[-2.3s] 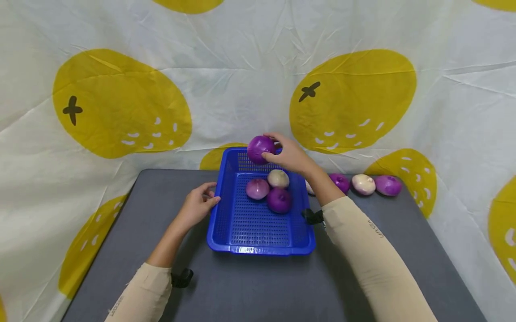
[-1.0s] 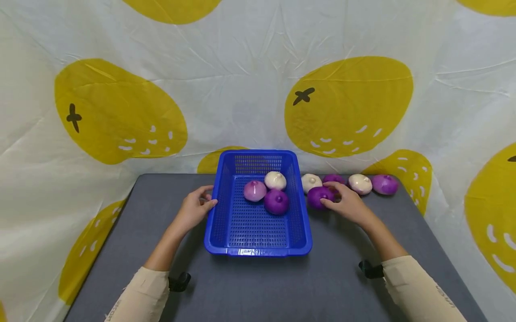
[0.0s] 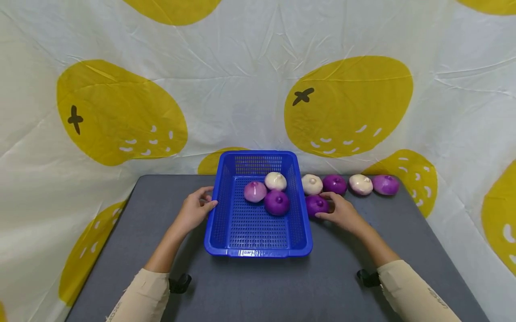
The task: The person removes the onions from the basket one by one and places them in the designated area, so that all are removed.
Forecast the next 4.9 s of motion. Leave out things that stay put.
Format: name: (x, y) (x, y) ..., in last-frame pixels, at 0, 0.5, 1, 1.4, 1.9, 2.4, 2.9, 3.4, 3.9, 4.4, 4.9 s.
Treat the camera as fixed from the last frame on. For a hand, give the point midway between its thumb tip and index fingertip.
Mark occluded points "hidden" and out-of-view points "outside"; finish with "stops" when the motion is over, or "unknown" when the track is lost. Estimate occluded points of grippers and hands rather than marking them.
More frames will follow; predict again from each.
right hand: (325, 205) (325, 205) (328, 187) (308, 170) (275, 167) (260, 174) (253, 183) (256, 190) (249, 194) (246, 190) (254, 181)

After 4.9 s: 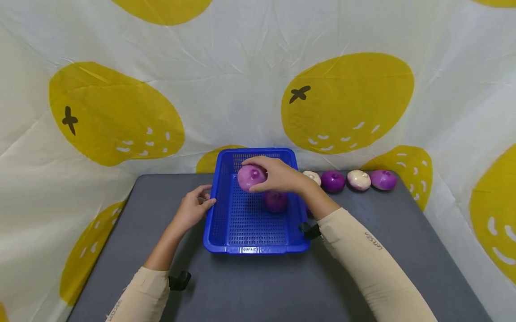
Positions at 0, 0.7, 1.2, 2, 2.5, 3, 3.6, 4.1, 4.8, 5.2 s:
light pinkish-purple onion: (252, 178) (300, 171) (333, 184) (341, 205) stops
right hand: (250, 178) (300, 170) (335, 181) (346, 200) (345, 201) (345, 201) (345, 203) (346, 203) (350, 202) (355, 188)

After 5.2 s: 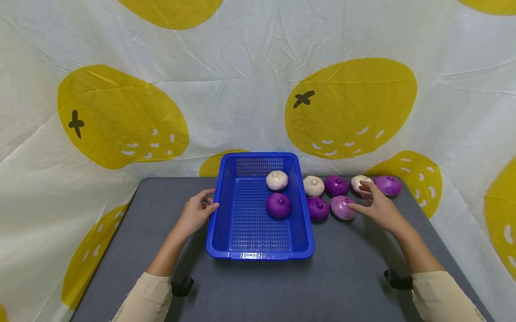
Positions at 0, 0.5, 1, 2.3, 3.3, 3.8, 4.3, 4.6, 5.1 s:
dark purple onion: (278, 206) (278, 206) (278, 206) (277, 205) (273, 196) (300, 180) (341, 183) (359, 187) (374, 197)
right hand: (360, 193) (339, 178) (296, 181) (279, 206) (272, 195) (303, 179) (345, 179) (367, 184) (383, 194)

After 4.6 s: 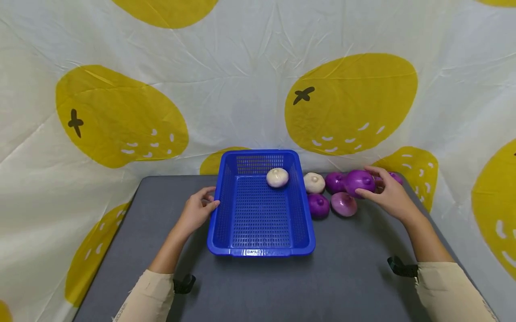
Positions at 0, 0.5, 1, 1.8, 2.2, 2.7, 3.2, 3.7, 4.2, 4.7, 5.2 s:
dark purple onion: (360, 183) (375, 193) (374, 202) (370, 204) stops
right hand: (368, 180) (383, 189) (384, 199) (382, 201) (383, 201) (384, 195) (356, 171) (300, 161) (275, 164) (275, 171) (275, 174)

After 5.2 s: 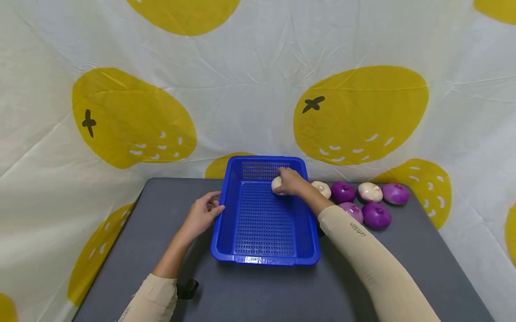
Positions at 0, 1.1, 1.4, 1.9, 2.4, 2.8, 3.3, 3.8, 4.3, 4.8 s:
white onion with purple underside: (281, 185) (273, 187) (273, 188) (271, 179) (286, 172) (324, 172) (381, 185) (406, 206) (408, 216) (403, 215)
right hand: (281, 181) (276, 185) (273, 186) (271, 177) (288, 169) (328, 168) (388, 181) (419, 203) (417, 215) (415, 213)

